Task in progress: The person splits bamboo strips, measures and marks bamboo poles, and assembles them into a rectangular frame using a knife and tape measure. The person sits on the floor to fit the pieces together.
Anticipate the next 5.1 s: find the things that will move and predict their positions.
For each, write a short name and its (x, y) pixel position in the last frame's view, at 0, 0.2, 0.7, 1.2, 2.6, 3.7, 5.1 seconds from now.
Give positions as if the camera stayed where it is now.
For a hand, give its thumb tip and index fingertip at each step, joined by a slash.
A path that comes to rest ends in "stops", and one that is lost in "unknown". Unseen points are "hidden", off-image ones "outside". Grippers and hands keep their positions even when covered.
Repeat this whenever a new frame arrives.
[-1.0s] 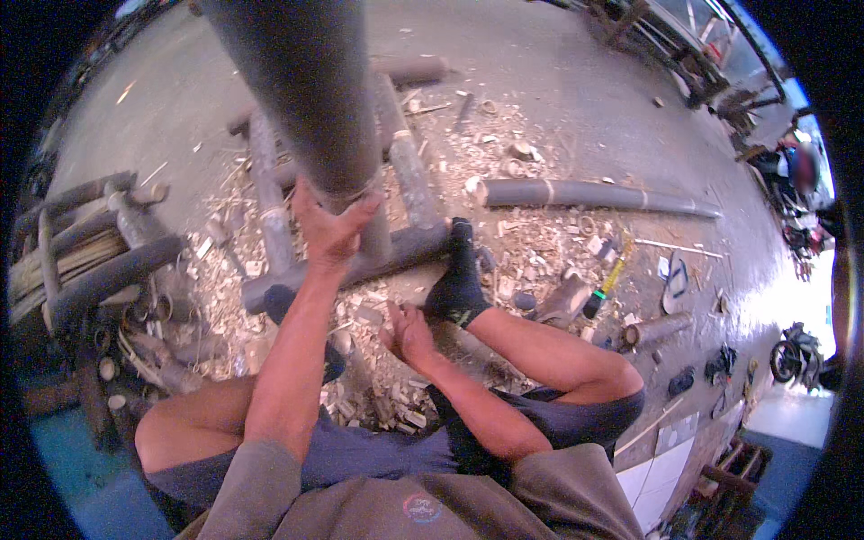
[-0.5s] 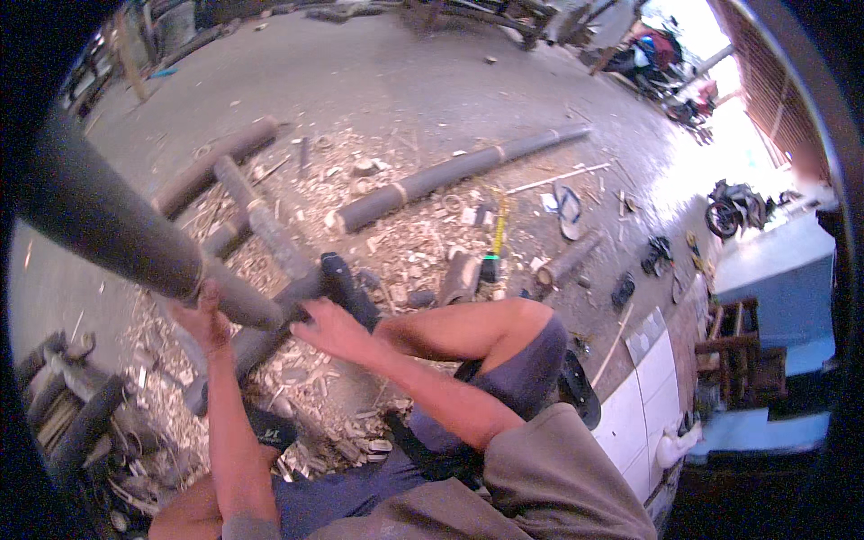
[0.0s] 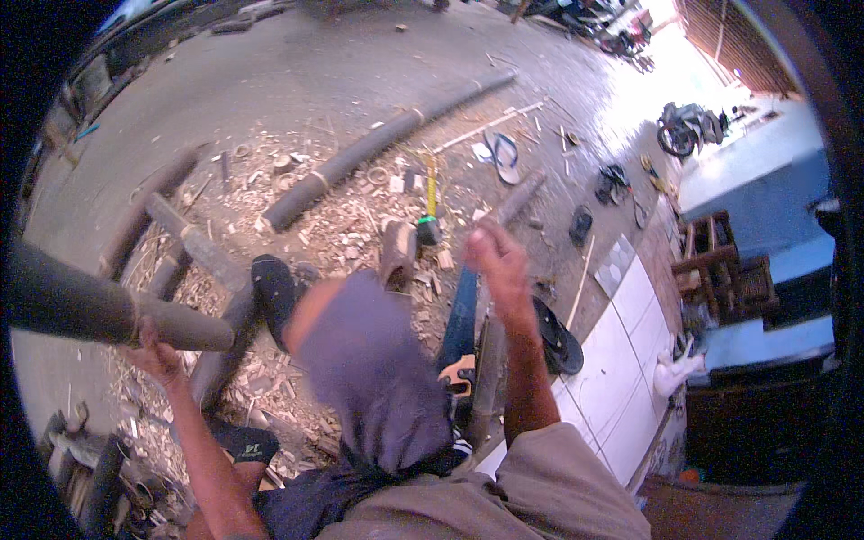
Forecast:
long dark bamboo pole: (78, 305) (80, 312) (71, 312) (128, 255) (178, 220) (190, 156) (411, 196)
wooden-handled knife: (306, 275) (306, 275) (332, 309) hidden hidden (292, 359) (292, 359)
left hand: (146, 319)/(126, 314) (138, 325)/(123, 312) (147, 328)/(125, 323) (176, 308)/(140, 300) (185, 304)/(135, 291) (197, 302)/(152, 278) (282, 363)/(250, 335)
right hand: (471, 240)/(472, 228) (452, 317)/(462, 308) (369, 327)/(373, 299) (401, 295)/(408, 278) (268, 387)/(274, 381) (160, 318)/(174, 219) (343, 237)/(344, 243)

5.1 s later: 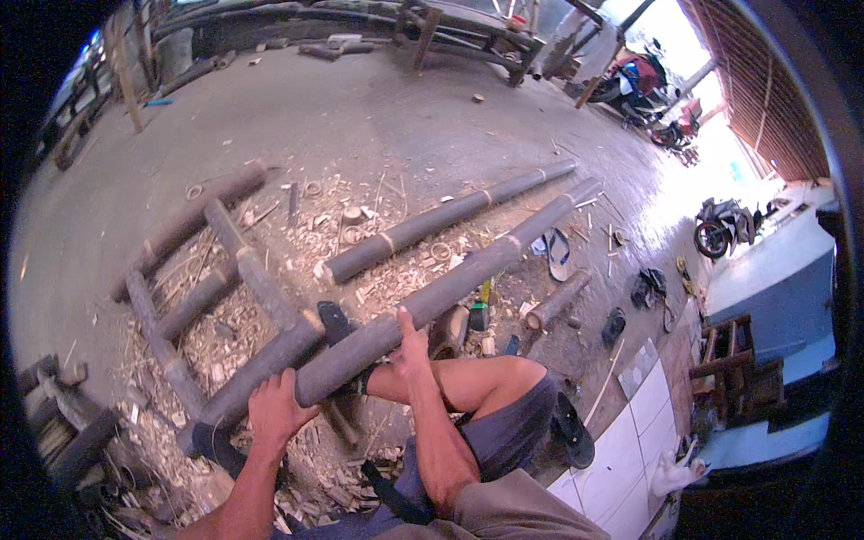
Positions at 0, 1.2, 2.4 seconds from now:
long dark bamboo pole: (466, 277) (469, 233) (469, 233)
left hand: (316, 411)/(290, 376) (263, 406)/(233, 372) (83, 337)/(79, 321)
right hand: (402, 307)/(399, 311) (402, 276)/(402, 273) (546, 444)/(561, 433)

